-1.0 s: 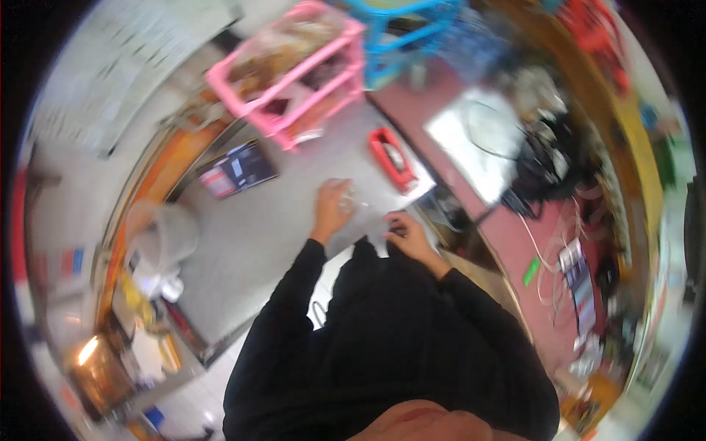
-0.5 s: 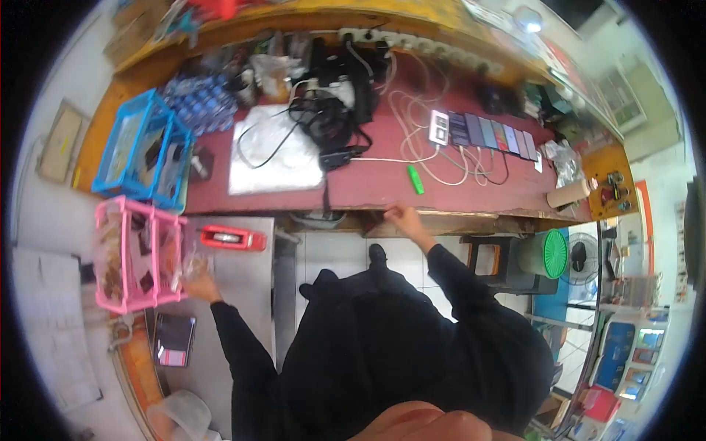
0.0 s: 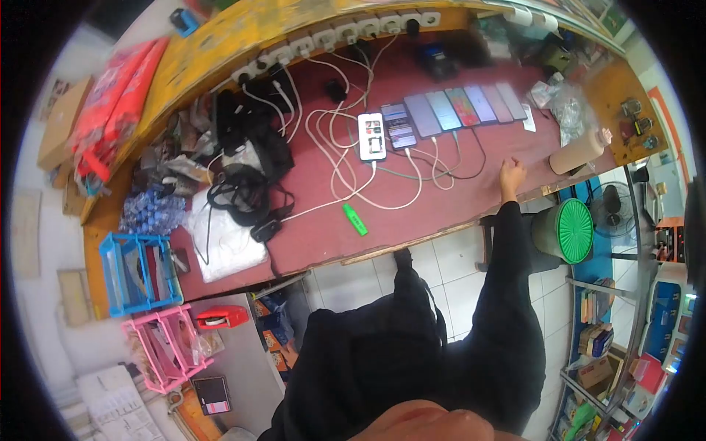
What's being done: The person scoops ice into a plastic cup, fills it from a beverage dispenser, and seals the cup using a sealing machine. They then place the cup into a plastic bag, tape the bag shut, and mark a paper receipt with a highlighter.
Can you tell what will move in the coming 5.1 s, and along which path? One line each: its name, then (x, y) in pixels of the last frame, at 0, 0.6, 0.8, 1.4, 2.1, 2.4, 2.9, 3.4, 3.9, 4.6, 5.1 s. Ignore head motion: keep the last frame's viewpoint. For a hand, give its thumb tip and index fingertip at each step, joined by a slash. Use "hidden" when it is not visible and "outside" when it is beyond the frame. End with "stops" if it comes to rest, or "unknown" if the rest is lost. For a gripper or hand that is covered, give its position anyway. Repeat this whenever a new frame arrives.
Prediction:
white paper receipt: (528, 117) (528, 116) (530, 134) (314, 226) (320, 237) (317, 237) (314, 237) (316, 238) (317, 238) (304, 265) (258, 376)
green highlighter: (356, 220) (356, 220) (356, 220) (356, 220) (349, 219) (346, 226) (336, 237) (342, 234) (346, 233) (336, 218) hidden
green highlighter cap: (347, 208) (347, 208) (347, 208) (347, 208) (340, 215) (336, 225) (324, 221) (324, 221) (324, 221) (326, 216) hidden
left hand: (302, 343)/(287, 339) (325, 324)/(317, 315) (325, 311)/(317, 304) (314, 239)/(309, 231) (331, 251)/(311, 232) stops
right hand: (505, 159)/(514, 159) (512, 128)/(522, 123) (521, 144)/(525, 143) (334, 244)/(329, 238) (337, 221)/(345, 215) (330, 231)/(342, 224) (324, 244)/(326, 237) (329, 242)/(331, 235) (335, 238)/(337, 232) (327, 225)/(324, 210) (306, 260)/(300, 240)

